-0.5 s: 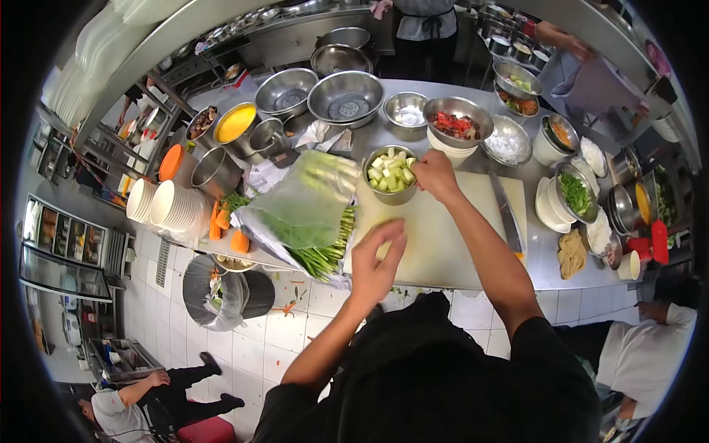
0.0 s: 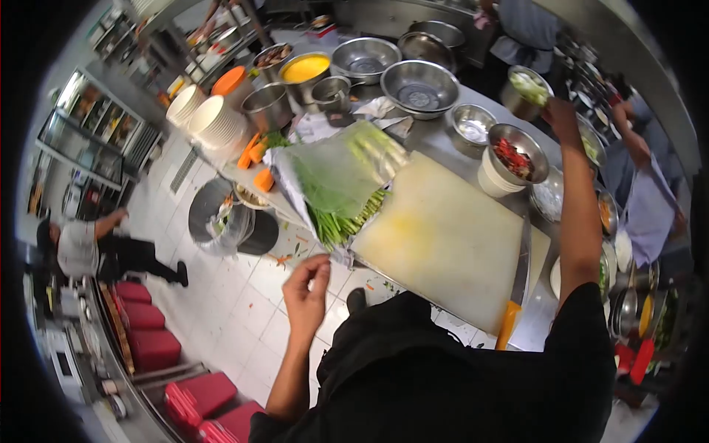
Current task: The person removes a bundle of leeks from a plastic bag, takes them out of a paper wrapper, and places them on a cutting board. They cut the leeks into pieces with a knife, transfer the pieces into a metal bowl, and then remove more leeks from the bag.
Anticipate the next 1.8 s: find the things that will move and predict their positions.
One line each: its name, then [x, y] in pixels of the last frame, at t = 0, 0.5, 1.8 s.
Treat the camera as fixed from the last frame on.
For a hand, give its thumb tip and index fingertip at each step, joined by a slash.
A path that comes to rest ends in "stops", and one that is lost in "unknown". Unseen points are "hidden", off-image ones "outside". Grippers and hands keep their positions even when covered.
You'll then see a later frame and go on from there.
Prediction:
small metal bowl of chopped leeks: [526, 91] [531, 132] [514, 125]
translucent plastic bag: [338, 172] [338, 172] [344, 155]
left hand: [324, 267]/[326, 260] [309, 200]/[309, 191] [382, 160]/[389, 149]
right hand: [541, 109]/[546, 107] [540, 139]/[539, 137] [398, 188]/[409, 186]

